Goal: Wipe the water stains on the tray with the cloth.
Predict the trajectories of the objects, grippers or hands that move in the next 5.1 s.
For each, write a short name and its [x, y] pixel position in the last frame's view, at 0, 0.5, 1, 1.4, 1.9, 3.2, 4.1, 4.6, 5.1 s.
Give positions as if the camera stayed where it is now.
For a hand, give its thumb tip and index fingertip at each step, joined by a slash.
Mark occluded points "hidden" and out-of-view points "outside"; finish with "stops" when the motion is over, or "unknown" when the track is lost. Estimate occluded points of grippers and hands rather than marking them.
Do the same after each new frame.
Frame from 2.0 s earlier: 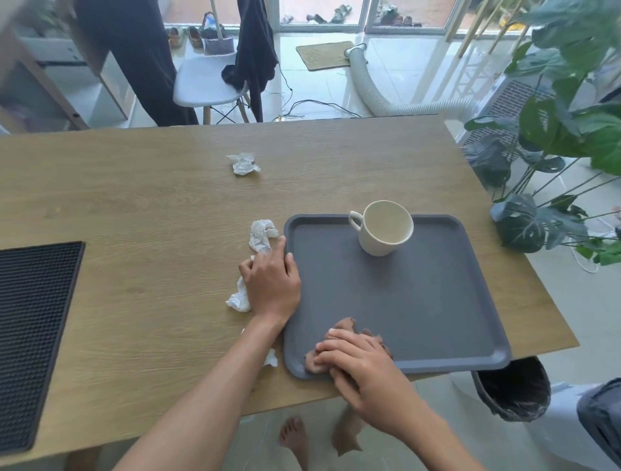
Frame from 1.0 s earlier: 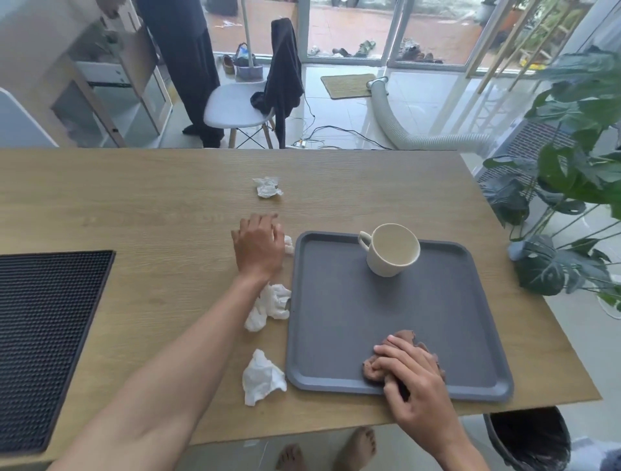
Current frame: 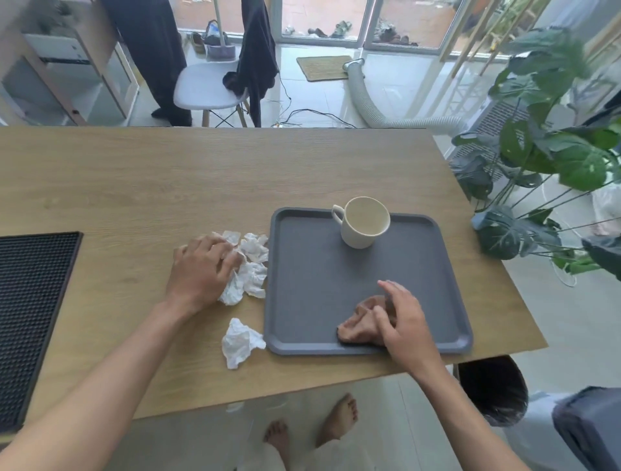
brown cloth: [367, 322] [365, 310] [333, 282] [316, 316] [317, 306] [311, 296] [375, 310] [300, 235] [310, 311]
crumpled white tissue: [228, 240] [214, 240] stops
left hand: [232, 252]/[230, 247] [331, 293]/[332, 256] [321, 268]/[325, 261] [303, 332]/[297, 318] [271, 261]/[265, 246] [268, 256]/[265, 242] [272, 262]/[263, 239] [270, 262]/[264, 243] [267, 262]/[264, 242]
right hand: [378, 309]/[377, 286] [378, 284]/[365, 284] [374, 271]/[356, 259] [341, 356]/[350, 349] [290, 316]/[294, 283] [288, 313]/[282, 292] [364, 326]/[363, 295] [292, 237]/[289, 227] [308, 332]/[294, 317]

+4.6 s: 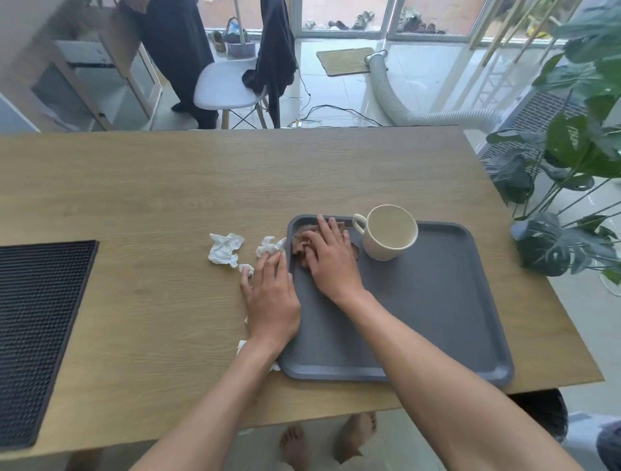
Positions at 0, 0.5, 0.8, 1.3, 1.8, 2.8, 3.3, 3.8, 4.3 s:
brown cloth: [318, 245] [328, 331] [316, 246] [344, 340] [380, 325] [439, 312] [441, 344] [434, 256] [438, 296]
left hand: [285, 275]/[280, 253] [283, 275]/[280, 252] [283, 276]/[279, 254] [290, 274]/[280, 255] [291, 278]/[283, 253] [326, 287]/[305, 261] [397, 361]/[386, 321] stops
right hand: [309, 248]/[306, 236] [326, 354]/[311, 337] [317, 251]/[310, 238] [344, 351]/[331, 343] [377, 344]/[367, 320] [437, 325]/[429, 303] [440, 362]/[428, 344] [424, 262]/[422, 246] [448, 304]/[437, 289]

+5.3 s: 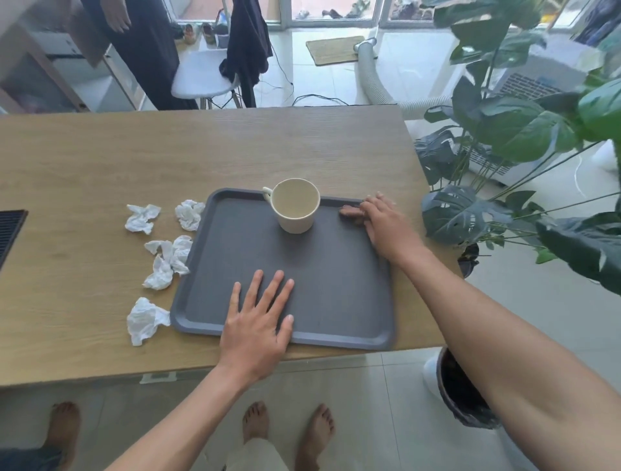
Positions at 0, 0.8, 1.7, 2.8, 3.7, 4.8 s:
brown cloth: [362, 213] [323, 304] [357, 215] [353, 274] [439, 247] [520, 239]
left hand: [288, 318]/[287, 283] [286, 312]/[289, 279] [288, 291]/[293, 262] [348, 281]/[324, 255] [415, 226]/[439, 206] [497, 208]/[519, 202]
right hand: [372, 222]/[367, 209] [315, 325]/[296, 309] [364, 232]/[354, 216] [363, 276]/[371, 273] [422, 271]/[441, 245] [543, 229]/[531, 215]

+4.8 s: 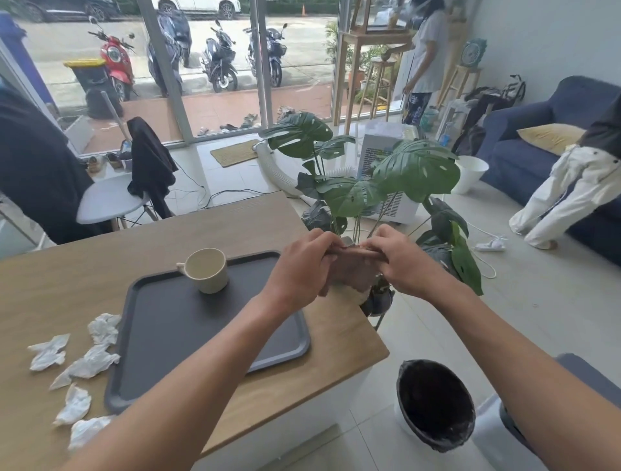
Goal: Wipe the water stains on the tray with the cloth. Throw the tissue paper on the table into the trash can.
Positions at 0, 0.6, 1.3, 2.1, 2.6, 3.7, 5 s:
brown cloth: [352, 269] [348, 341] [351, 327] [340, 333] [333, 334] [342, 331] [342, 331]
gray plastic tray: [207, 328] [207, 328] [207, 328] [207, 328] [207, 328] [198, 282] [201, 253]
left hand: [329, 253]/[340, 246] [334, 396]/[338, 382] [331, 314]/[327, 291] [331, 370]/[336, 363] [296, 393]/[310, 366] [164, 357]/[169, 349] [41, 331]/[46, 327]
right hand: [368, 257]/[358, 251] [376, 377]/[358, 356] [365, 316]/[362, 297] [363, 318]/[366, 299] [333, 335]/[334, 306] [258, 319]/[253, 316] [145, 275]/[146, 260]

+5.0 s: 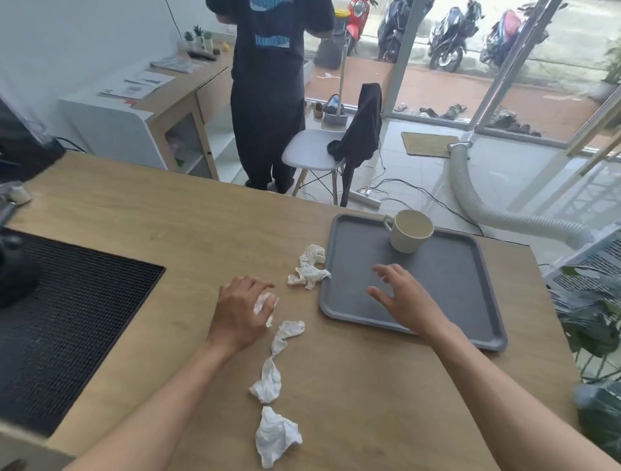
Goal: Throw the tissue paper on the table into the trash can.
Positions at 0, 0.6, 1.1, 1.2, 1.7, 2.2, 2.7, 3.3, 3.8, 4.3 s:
crumpled white tissue: [264, 305] [257, 307] [257, 306] [260, 307] [303, 301] [533, 402] outside outside outside outside
crumpled white tissue: [310, 267] [298, 267] [287, 287] [290, 289] [366, 313] outside outside outside outside outside
left hand: [271, 297]/[271, 289] [241, 315]/[240, 305] [260, 309]/[254, 292] [260, 313]/[258, 294] [302, 303]/[305, 293] [550, 407]/[548, 405] outside outside outside outside
right hand: [369, 291]/[372, 271] [300, 275]/[304, 242] [295, 285]/[294, 280] [297, 288]/[297, 282] [368, 318]/[368, 307] [596, 458]/[594, 460] outside outside outside outside

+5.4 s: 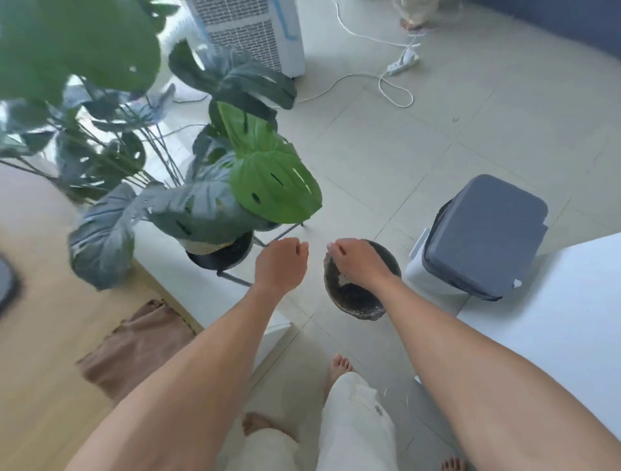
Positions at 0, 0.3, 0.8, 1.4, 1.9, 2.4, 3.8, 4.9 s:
twisted white tissue: outside outside outside outside outside outside [360, 285] [367, 268]
crumpled white tissue: outside outside outside outside outside outside [318, 285] [335, 265]
left hand: [300, 240]/[294, 262] [190, 250]/[192, 270] outside outside outside outside [311, 282]/[312, 274] [335, 265]/[331, 268]
right hand: [335, 244]/[342, 265] [224, 263]/[241, 286] outside outside outside outside [364, 281]/[370, 301] [374, 279]/[375, 273]

